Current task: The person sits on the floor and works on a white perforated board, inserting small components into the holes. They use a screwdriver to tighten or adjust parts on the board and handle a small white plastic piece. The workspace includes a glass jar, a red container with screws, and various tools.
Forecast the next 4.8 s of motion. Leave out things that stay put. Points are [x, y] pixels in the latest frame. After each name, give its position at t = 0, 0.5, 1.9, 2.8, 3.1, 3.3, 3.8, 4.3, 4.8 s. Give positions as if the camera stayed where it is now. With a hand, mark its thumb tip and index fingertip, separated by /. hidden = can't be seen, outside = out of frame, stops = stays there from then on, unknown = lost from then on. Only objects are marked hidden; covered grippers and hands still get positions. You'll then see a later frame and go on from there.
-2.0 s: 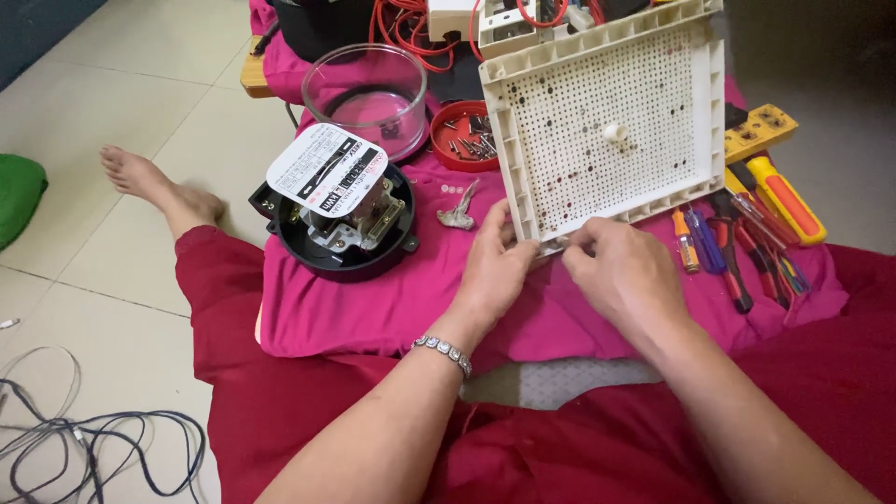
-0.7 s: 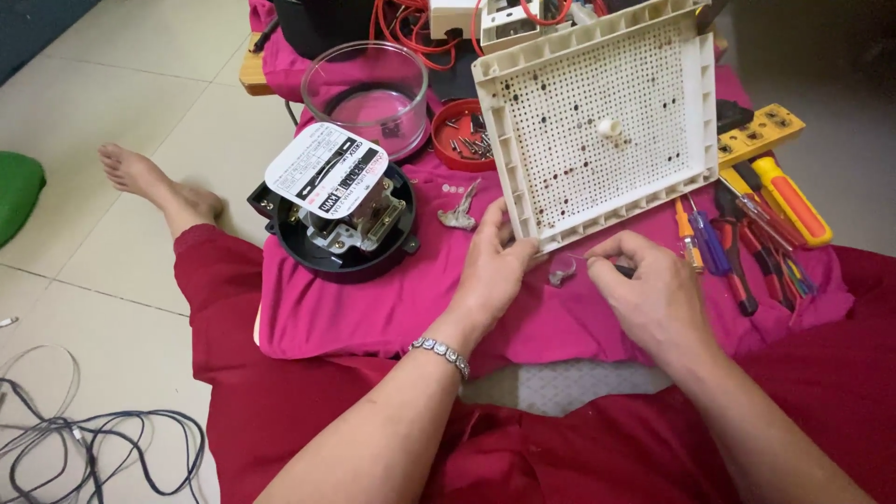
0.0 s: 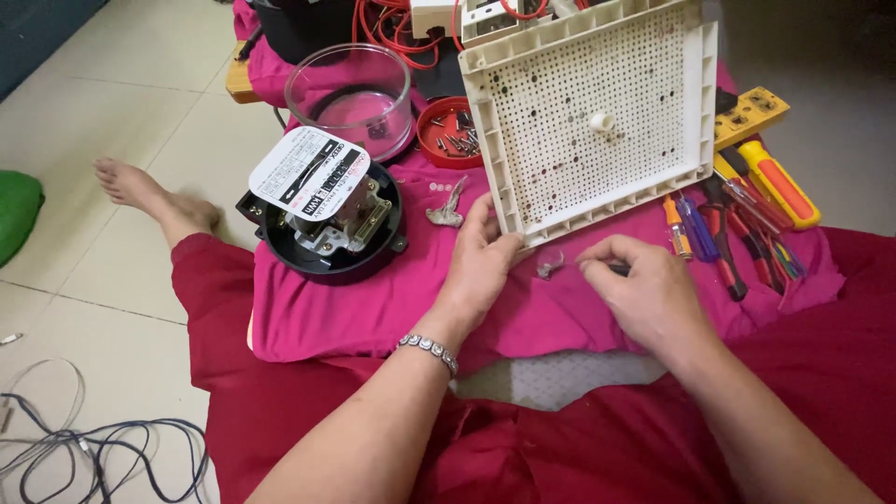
small dark-handled screwdriver: [610, 267] [598, 250] [579, 246] [559, 261] [552, 256] [554, 257] hidden hidden hidden
small grey piece with wire loop: [547, 266] [547, 266] [522, 251] [524, 250] [520, 247] [520, 248] stops
left hand: [517, 242]/[508, 189] [519, 239]/[509, 190] [509, 211]/[499, 181] [513, 215]/[501, 182] [513, 216]/[501, 183] [514, 216]/[502, 183] [524, 224]/[511, 184] stops
right hand: [592, 273]/[584, 263] [572, 249]/[563, 243] [560, 255]/[550, 231] [546, 266]/[547, 258] [534, 260]/[539, 252] [538, 260]/[544, 254] [531, 258]/[539, 261] [541, 261]/[547, 262] [546, 263]/[551, 262]

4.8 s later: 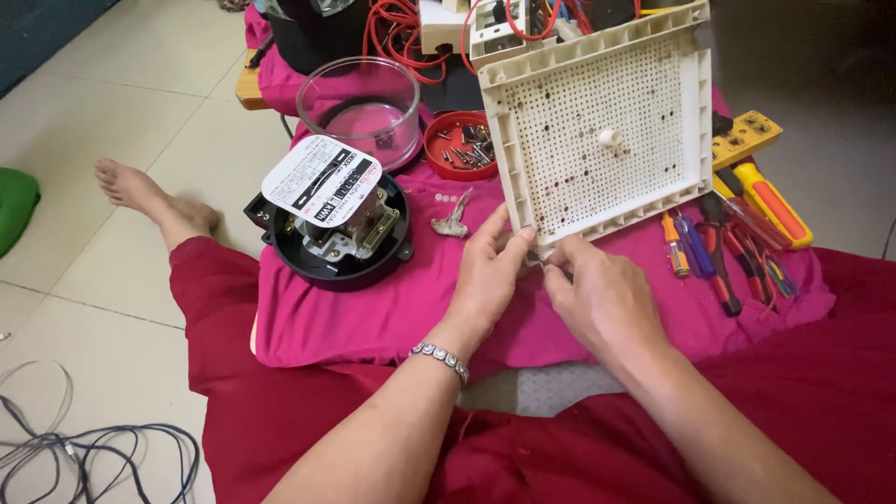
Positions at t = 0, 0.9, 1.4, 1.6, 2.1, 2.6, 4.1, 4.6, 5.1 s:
small dark-handled screwdriver: hidden hidden hidden hidden hidden [560, 261] [580, 273] [625, 264] [600, 281]
small grey piece with wire loop: [533, 260] [533, 261] [537, 267] [535, 260] [533, 258] hidden hidden [563, 268] [563, 268]
left hand: [526, 232]/[514, 195] [526, 233]/[512, 196] [528, 236]/[515, 198] [525, 232]/[511, 196] [527, 233]/[513, 198] [531, 233]/[520, 195] [526, 233]/[513, 196] [516, 221]/[509, 193] [509, 216]/[509, 194]
right hand: [551, 273]/[555, 272] [549, 275]/[553, 269] [559, 277]/[556, 276] [570, 287]/[564, 280] [541, 270]/[546, 272] [541, 259]/[547, 259] [561, 274]/[567, 272] [591, 250]/[590, 241] [582, 288]/[576, 272]

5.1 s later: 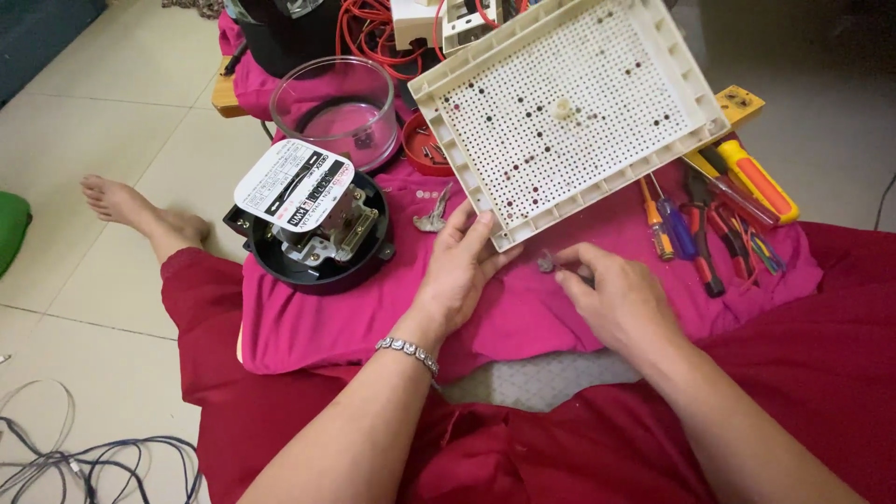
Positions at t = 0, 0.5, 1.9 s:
white perforated plastic board: [567, 112] [562, 136] [559, 118]
small dark-handled screwdriver: [581, 273] [575, 262] [544, 250]
left hand: [485, 214]/[485, 191] [490, 214]/[489, 196] [499, 236]/[481, 194]
right hand: [563, 281]/[557, 265] [567, 273]/[568, 264] [525, 255]/[523, 247]

